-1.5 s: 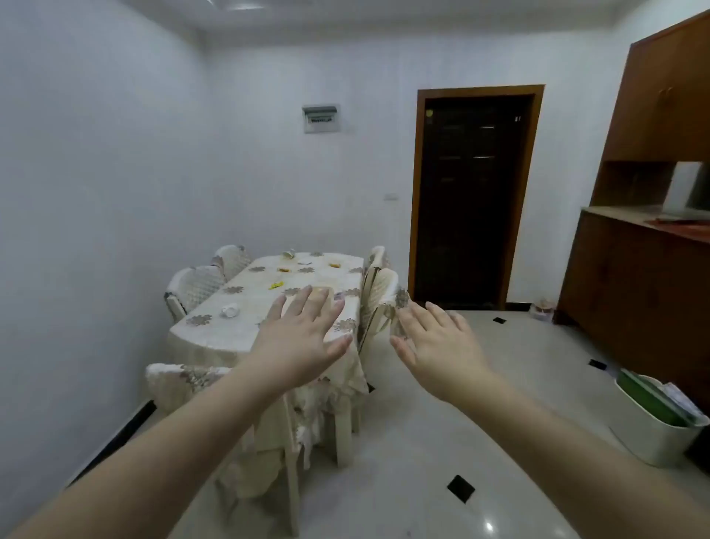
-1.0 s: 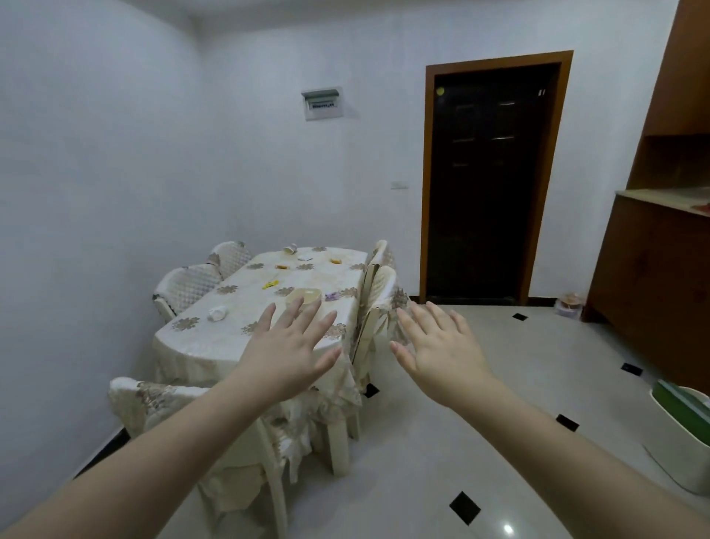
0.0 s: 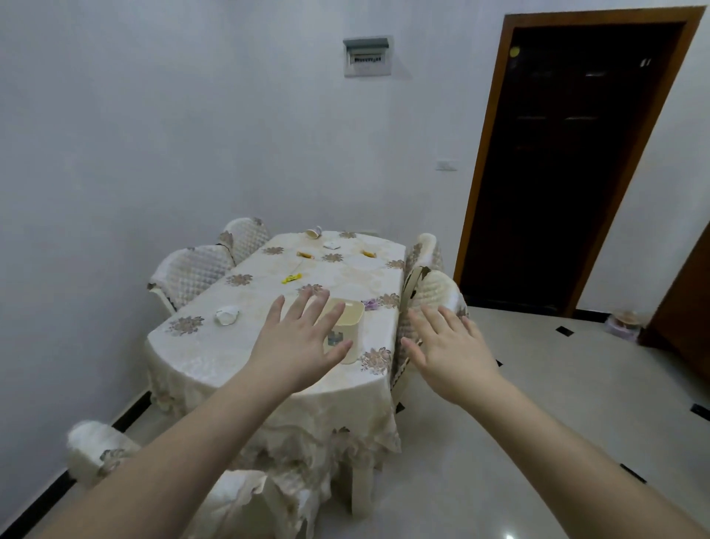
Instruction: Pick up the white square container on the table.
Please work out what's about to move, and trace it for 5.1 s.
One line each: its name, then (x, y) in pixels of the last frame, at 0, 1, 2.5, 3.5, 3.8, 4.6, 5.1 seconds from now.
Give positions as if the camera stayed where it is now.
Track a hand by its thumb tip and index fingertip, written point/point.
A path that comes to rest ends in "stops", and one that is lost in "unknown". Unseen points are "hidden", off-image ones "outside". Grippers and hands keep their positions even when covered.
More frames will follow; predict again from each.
cream-white square container: (344, 330) (344, 330) (349, 317) (354, 318) (348, 310) (322, 305) (327, 327)
left hand: (350, 338)/(343, 295) (360, 287)/(351, 274) (338, 311)/(331, 307) (341, 302)/(333, 312) (330, 301)/(331, 307) (300, 305)/(301, 305) (307, 324)/(309, 329)
right hand: (404, 335)/(411, 303) (385, 282)/(383, 274) (360, 303)/(362, 304) (376, 308)/(366, 314) (373, 296)/(364, 300) (359, 300)/(361, 299) (367, 316)/(362, 308)

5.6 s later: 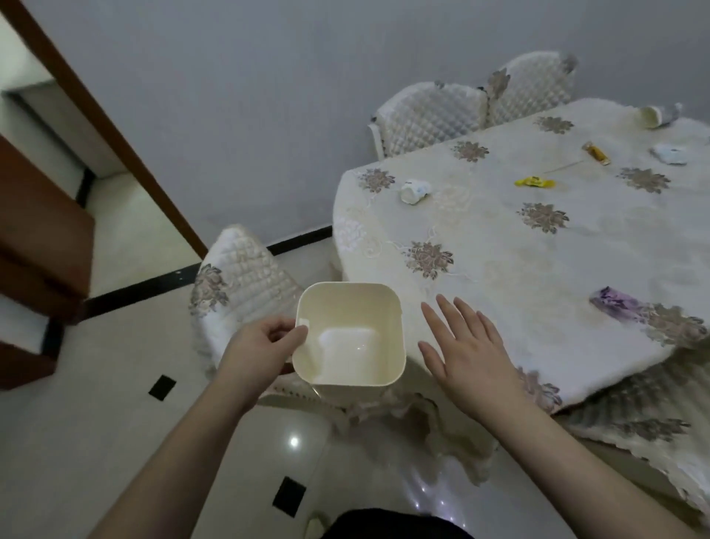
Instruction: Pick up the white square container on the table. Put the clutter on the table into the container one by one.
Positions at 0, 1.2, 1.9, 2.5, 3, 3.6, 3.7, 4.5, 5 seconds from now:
cream-white square container: (349, 336) outside (16, 310) (6, 251) (79, 190) (171, 131) (185, 125) (287, 99) (351, 107)
left hand: (300, 328)/(308, 330) outside outside outside (50, 187)/(58, 189) (150, 124)/(155, 126) (166, 118)/(171, 120) (281, 88)/(285, 90) (348, 94)/(350, 97)
right hand: (424, 342)/(430, 313) (109, 361)/(117, 332) (96, 294)/(114, 275) (59, 242)/(88, 230) (122, 192)/(142, 183) (201, 137)/(218, 135) (211, 131)/(229, 129) (297, 116)/(315, 120) (365, 128)/(385, 136)

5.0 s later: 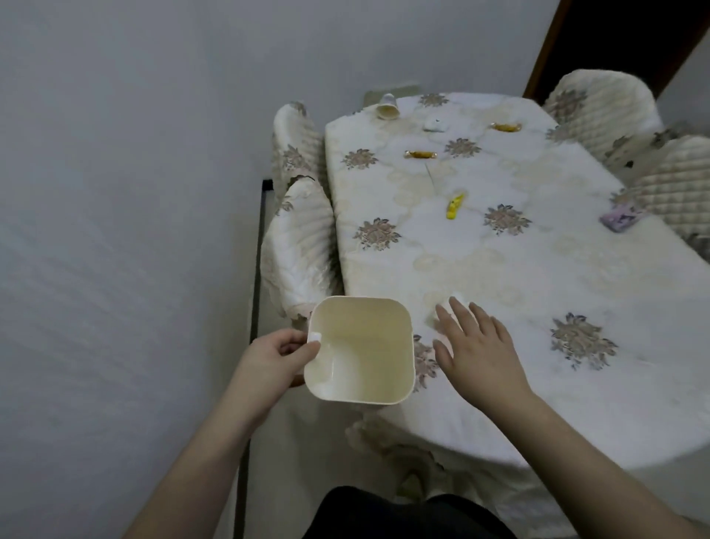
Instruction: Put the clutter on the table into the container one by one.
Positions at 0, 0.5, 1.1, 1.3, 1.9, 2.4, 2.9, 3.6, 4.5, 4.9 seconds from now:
cream-white square container: (361, 350) (388, 286) (391, 268) (394, 268) (418, 282) (402, 282) (381, 273) (301, 274) (167, 240) (194, 194)
crushed white floral paper cup: (447, 308) (450, 312) (454, 317) (464, 313) (446, 271) (387, 296) (370, 291) (308, 304) (174, 264) (200, 218)
left hand: (316, 343)/(320, 342) (352, 277)/(355, 276) (361, 254)/(365, 254) (365, 253)/(368, 253) (390, 265)/(390, 266) (373, 265)/(372, 266) (354, 254)/(355, 258) (256, 267)/(263, 265) (126, 237)/(133, 239) (159, 190)/(165, 192)
right hand: (439, 342)/(444, 316) (445, 298)/(460, 268) (441, 321)/(465, 299) (451, 321)/(469, 300) (440, 275)/(434, 244) (406, 270)/(427, 242) (432, 292)/(455, 273) (389, 309)/(401, 281) (242, 247)/(248, 223) (252, 216)/(261, 193)

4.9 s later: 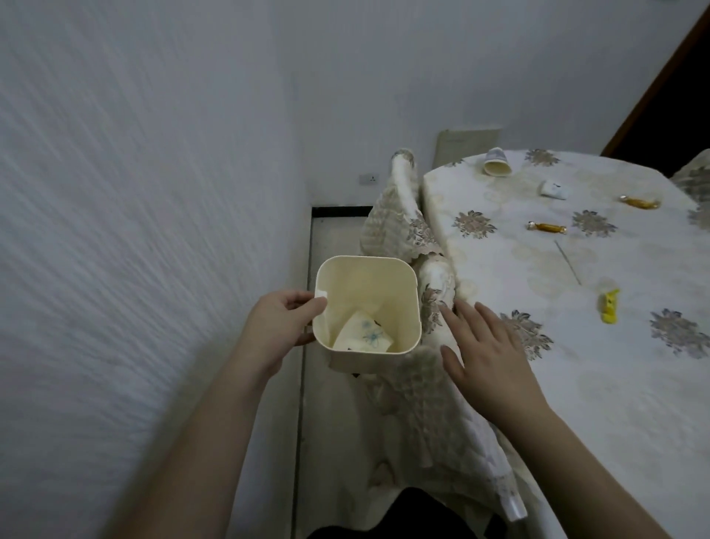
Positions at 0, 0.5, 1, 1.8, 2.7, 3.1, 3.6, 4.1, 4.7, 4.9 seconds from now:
cream-white square container: (367, 308) (400, 239) (471, 202) (513, 202) (538, 226) (532, 228) (531, 229) (529, 225) (522, 221) (524, 216)
crushed white floral paper cup: (363, 335) (396, 258) (467, 221) (497, 208) (530, 231) (524, 232) (521, 232) (516, 229) (505, 222) (507, 216)
bright yellow candy wrapper: (609, 306) (609, 306) (609, 306) (609, 306) (609, 306) (611, 298) (594, 254) (539, 229) (523, 238) (525, 230)
left hand: (321, 299)/(326, 299) (363, 226)/(367, 228) (441, 182)/(444, 187) (501, 181)/(501, 185) (526, 205)/(528, 207) (517, 208)/(520, 209) (517, 208)/(518, 211) (516, 207)/(518, 210) (507, 204)/(507, 206) (510, 197)/(511, 201)
right hand: (444, 346)/(447, 308) (456, 268)/(459, 250) (523, 253)/(533, 241) (543, 256)/(573, 259) (592, 292)/(617, 289) (612, 306)/(616, 306) (592, 263)/(604, 251) (540, 227)/(550, 223) (586, 243)/(597, 242) (583, 253)/(590, 252)

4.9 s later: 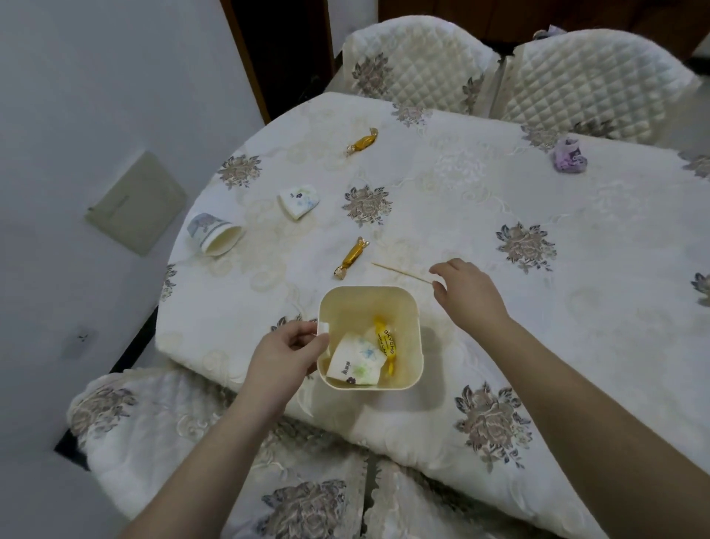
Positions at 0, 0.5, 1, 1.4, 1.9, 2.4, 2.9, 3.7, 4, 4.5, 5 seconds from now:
cream-white square container: (371, 338) (344, 351) (330, 365) (325, 380) (317, 406) (304, 423) (285, 415) (56, 463) outside outside outside
crushed white floral paper cup: (356, 361) (338, 374) (325, 389) (318, 408) (300, 437) (288, 456) (269, 447) (94, 500) outside outside outside
bright yellow candy wrapper: (386, 342) (367, 352) (353, 364) (351, 380) (342, 405) (336, 417) (323, 414) (159, 421) (22, 426) outside (5, 323)
thin wooden stick: (403, 273) (401, 271) (420, 287) (416, 303) (338, 387) (315, 403) (301, 409) (141, 440) (14, 446) outside (1, 334)
left hand: (330, 336)/(330, 329) (296, 359)/(301, 350) (283, 375)/(285, 367) (276, 390)/(280, 381) (269, 407)/(270, 401) (260, 419)/(263, 415) (226, 414)/(233, 404) outside outside outside outside
right hand: (437, 283)/(434, 269) (437, 285)/(428, 276) (453, 308)/(445, 305) (438, 341)/(432, 328) (379, 437)/(366, 422) (326, 454)/(332, 433) (341, 450)/(355, 400) (150, 462)/(158, 394) (23, 471)/(31, 408) outside outside

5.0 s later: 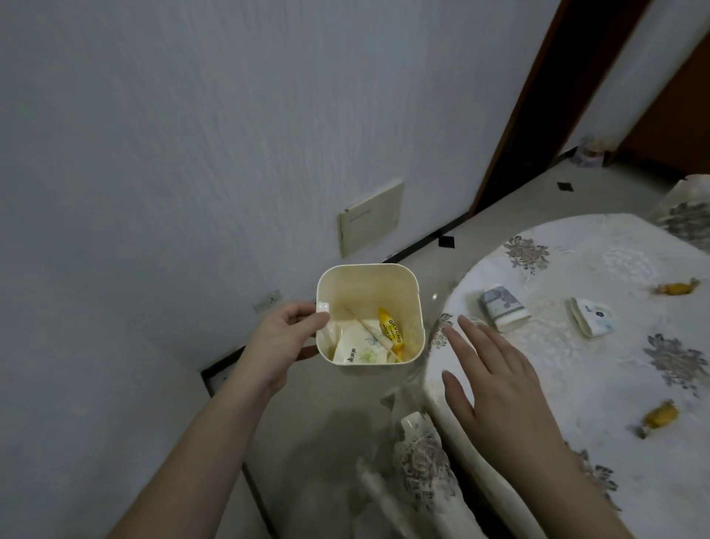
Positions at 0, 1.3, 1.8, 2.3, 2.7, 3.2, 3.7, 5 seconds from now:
cream-white square container: (371, 316) (370, 243) (432, 234) (489, 228) (522, 214) (540, 229) (545, 246) (545, 244)
crushed white floral paper cup: (361, 343) (356, 252) (416, 238) (472, 231) (505, 214) (517, 225) (522, 238) (524, 235)
bright yellow candy wrapper: (390, 330) (380, 254) (441, 243) (496, 242) (524, 226) (535, 239) (540, 254) (537, 250)
thin wooden stick: (372, 332) (368, 250) (430, 238) (486, 234) (515, 220) (531, 231) (535, 246) (526, 248)
blue-gray patterned paper cup: (504, 307) (504, 307) (504, 307) (504, 307) (504, 307) (499, 307) (577, 256) (556, 247)
left hand: (325, 315)/(327, 312) (341, 228)/(346, 227) (409, 213)/(412, 213) (472, 204)/(475, 207) (516, 191)/(517, 195) (538, 206)/(539, 211) (543, 225)/(545, 227) (549, 224)/(550, 227)
right hand: (450, 371)/(450, 331) (423, 277)/(440, 251) (476, 280)/(496, 269) (502, 289)/(526, 274) (490, 305)/(530, 293) (478, 303)/(517, 309) (547, 231)/(611, 261) (566, 249)/(610, 281)

